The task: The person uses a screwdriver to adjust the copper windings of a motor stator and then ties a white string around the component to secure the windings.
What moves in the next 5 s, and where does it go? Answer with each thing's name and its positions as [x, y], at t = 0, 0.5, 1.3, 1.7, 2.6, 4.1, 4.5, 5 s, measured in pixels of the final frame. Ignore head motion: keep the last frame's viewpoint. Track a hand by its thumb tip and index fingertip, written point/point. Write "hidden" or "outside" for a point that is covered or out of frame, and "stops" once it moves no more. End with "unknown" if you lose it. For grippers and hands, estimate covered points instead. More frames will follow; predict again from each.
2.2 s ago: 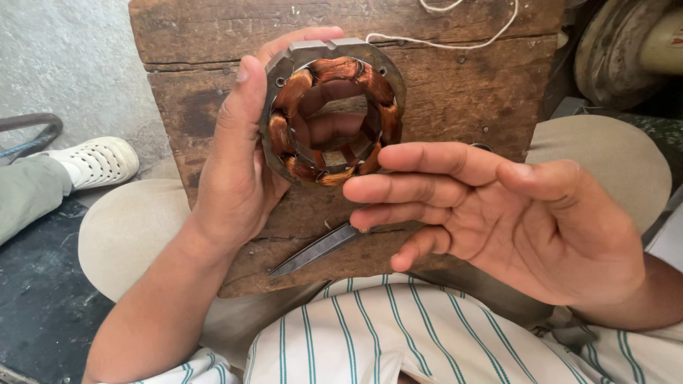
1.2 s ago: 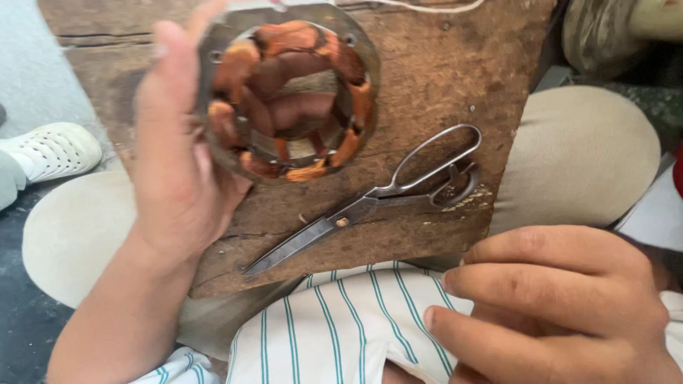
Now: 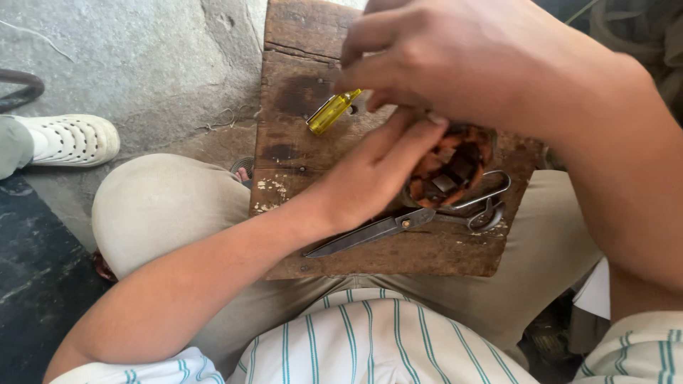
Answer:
motor stator with copper windings and white string: [448, 165] [432, 156] [441, 124] [450, 129] [448, 124] [436, 117] [433, 108] [427, 106]
yellow-handled screwdriver: [339, 105] [561, 8] [552, 204] [532, 197] [545, 183] [475, 240] [438, 231] [419, 228]
left hand: [436, 122]/[454, 117] [417, 103]/[457, 107] [408, 59]/[454, 75] [418, 96]/[455, 95] [418, 112]/[448, 92] [398, 84]/[437, 81] [392, 70]/[428, 67] [381, 63]/[423, 62]
right hand: [397, 102]/[346, 75] [544, 42]/[540, 34] [523, 196]/[552, 173] [502, 184]/[529, 168] [519, 160]/[531, 158] [433, 238]/[459, 218] [403, 237]/[427, 231] [386, 231]/[402, 236]

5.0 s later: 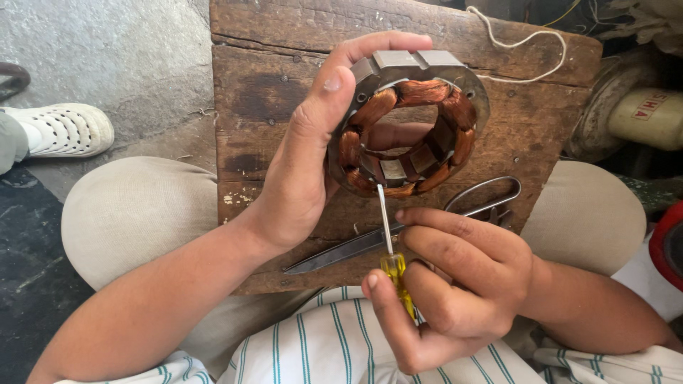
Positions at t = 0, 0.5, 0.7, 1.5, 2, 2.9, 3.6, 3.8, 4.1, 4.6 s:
motor stator with copper windings and white string: [409, 126] [427, 159] [423, 159] [430, 139] [426, 133] [424, 127] [441, 137] [445, 142] [445, 142] [439, 135]
yellow-handled screwdriver: [397, 272] [454, 298] [450, 296] [462, 291] [460, 289] [443, 264] [465, 272] [468, 269] [459, 263] [541, 297]
left hand: [339, 75]/[408, 61] [369, 159]/[431, 114] [368, 167]/[429, 116] [364, 138]/[421, 92] [365, 129]/[425, 81] [367, 129]/[413, 84] [387, 144]/[428, 105] [397, 152]/[434, 109] [395, 158]/[429, 112] [382, 116]/[434, 77]
right hand: [360, 269]/[372, 284] [413, 321]/[447, 289] [413, 317]/[449, 290] [427, 307]/[468, 280] [418, 298]/[466, 274] [407, 274]/[451, 255] [432, 290]/[473, 259] [430, 278]/[470, 254] [418, 252]/[456, 238] [500, 333]/[525, 287]

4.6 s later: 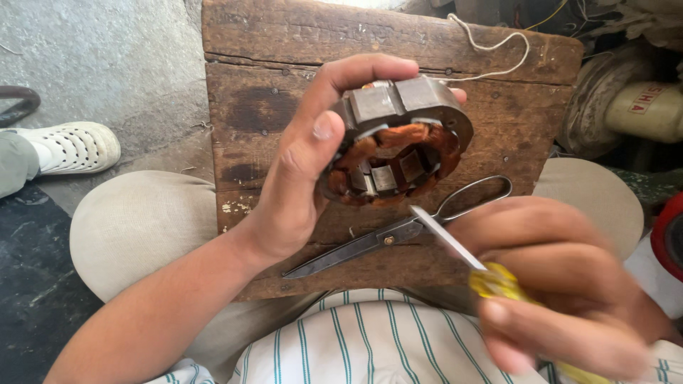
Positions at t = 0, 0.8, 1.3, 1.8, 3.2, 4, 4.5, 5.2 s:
motor stator with copper windings and white string: [397, 141] [348, 157] [343, 146] [371, 170] [359, 130] stops
yellow-handled screwdriver: [505, 293] [533, 153] [478, 145] [578, 64] [498, 115] [488, 116] [522, 89] [518, 109]
small reddish-brown insulation strip: hidden hidden hidden [505, 110] [424, 162] [409, 159] [417, 159] [383, 127]
left hand: [339, 126]/[400, 85] [245, 56]/[387, 118] [250, 51]/[385, 114] [382, 137]/[392, 118] [431, 196]/[426, 127] [418, 186]/[409, 123] [426, 197]/[411, 135] [399, 181]/[377, 107]
right hand: [468, 330]/[489, 284] [423, 196]/[477, 188] [388, 198]/[427, 191] [520, 124]/[570, 87] [481, 171]/[474, 122] [468, 241]/[474, 152] [459, 153]/[504, 105] [516, 146]/[499, 116]

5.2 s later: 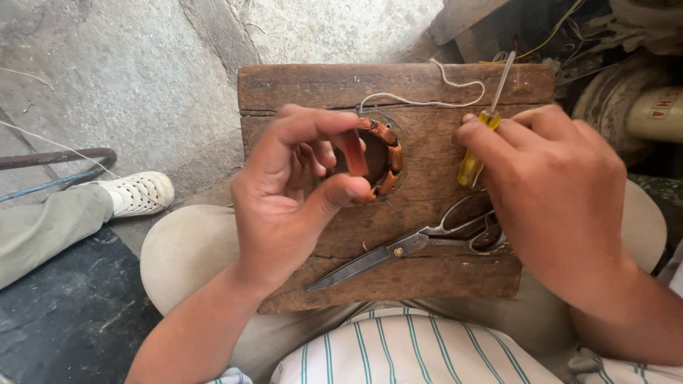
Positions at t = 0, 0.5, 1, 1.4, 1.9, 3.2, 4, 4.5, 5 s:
motor stator with copper windings and white string: [361, 158] [361, 158] [361, 158] [361, 158] [361, 158] [361, 158] [370, 152] [371, 193] [349, 202]
yellow-handled screwdriver: [486, 126] [488, 111] [547, 146] [583, 163] [516, 118] [470, 148] [557, 122] [656, 175] [506, 200]
small reddish-brown insulation strip: [353, 153] [349, 160] [404, 211] [362, 183] [368, 167] [433, 206] [468, 176] [549, 168] [425, 217]
left hand: [369, 192]/[349, 138] [359, 196]/[350, 138] [396, 242]/[410, 189] [369, 217]/[376, 162] [382, 204]/[366, 152] [407, 249]/[406, 159] [390, 226]/[376, 84] [355, 294]/[380, 99] [362, 293]/[372, 141]
right hand: [491, 157]/[469, 133] [499, 145]/[471, 131] [444, 181]/[485, 177] [443, 190]/[513, 188] [450, 180]/[488, 149] [447, 207]/[461, 165] [479, 185]/[527, 141] [538, 179]/[602, 135] [425, 236]/[456, 219]

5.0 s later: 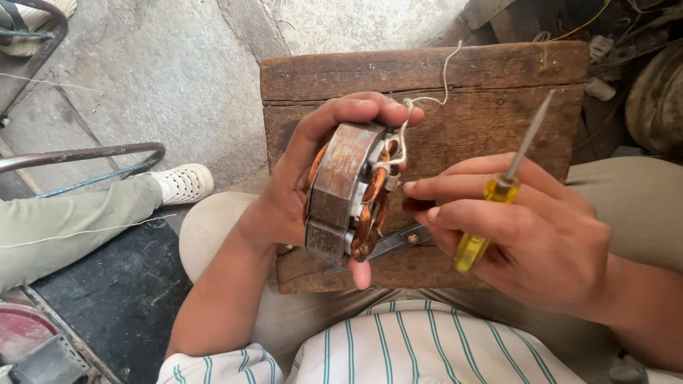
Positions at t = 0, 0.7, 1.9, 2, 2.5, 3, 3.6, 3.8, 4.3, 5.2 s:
motor stator with copper windings and white string: [352, 192] [357, 211] [395, 209] [392, 210] [387, 211] [385, 200] [371, 173] [367, 158] [377, 158] [380, 143]
yellow-handled screwdriver: [502, 188] [514, 198] [462, 191] [463, 191] [466, 194] [465, 179] [496, 148] [520, 137] [468, 129] [470, 106]
small reddish-brown insulation strip: [417, 205] [417, 215] hidden hidden hidden hidden [411, 201] [412, 181] [414, 177] hidden
left hand: [356, 279]/[357, 128] [397, 244]/[348, 170] [416, 229]/[396, 180] [418, 226]/[390, 178] [415, 230]/[384, 175] [411, 234]/[379, 159] [410, 244]/[350, 114] [413, 228]/[336, 110] [431, 195]/[348, 111] [407, 208]/[355, 97]
right hand: [420, 225]/[445, 207] [415, 238]/[445, 214] [447, 236]/[442, 210] [447, 236]/[441, 208] [446, 230]/[435, 211] [420, 233]/[433, 204] [436, 233]/[462, 169] [407, 249]/[470, 133] [365, 238]/[438, 121] [376, 225]/[441, 103]

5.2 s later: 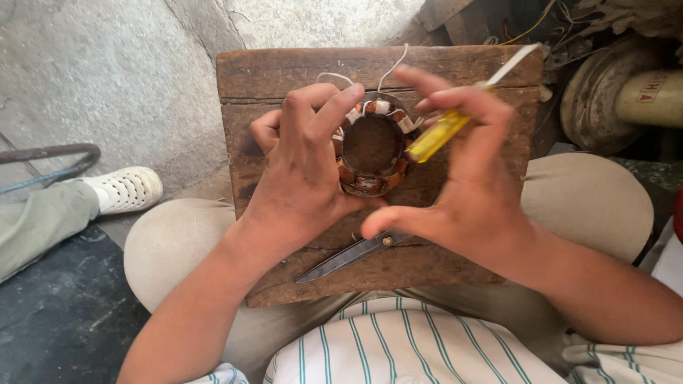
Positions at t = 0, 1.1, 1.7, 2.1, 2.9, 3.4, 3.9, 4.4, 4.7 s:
motor stator with copper windings and white string: [371, 144] [358, 138] stops
yellow-handled screwdriver: [467, 108] [506, 151] [512, 181] [479, 180] [477, 192] [494, 192] [500, 202] [491, 196] [493, 191]
left hand: [390, 209]/[351, 95] [404, 213]/[336, 85] [402, 217]/[334, 87] [403, 215]/[331, 84] [403, 215]/[333, 85] [398, 182]/[384, 130] [390, 166]/[382, 150] stops
right hand: [368, 229]/[441, 104] [448, 187]/[468, 139] [459, 167]/[489, 144] [434, 170]/[464, 148] [419, 176]/[444, 157] [435, 181]/[465, 154] [431, 185]/[462, 158] [420, 185]/[445, 162] [426, 181]/[451, 158]

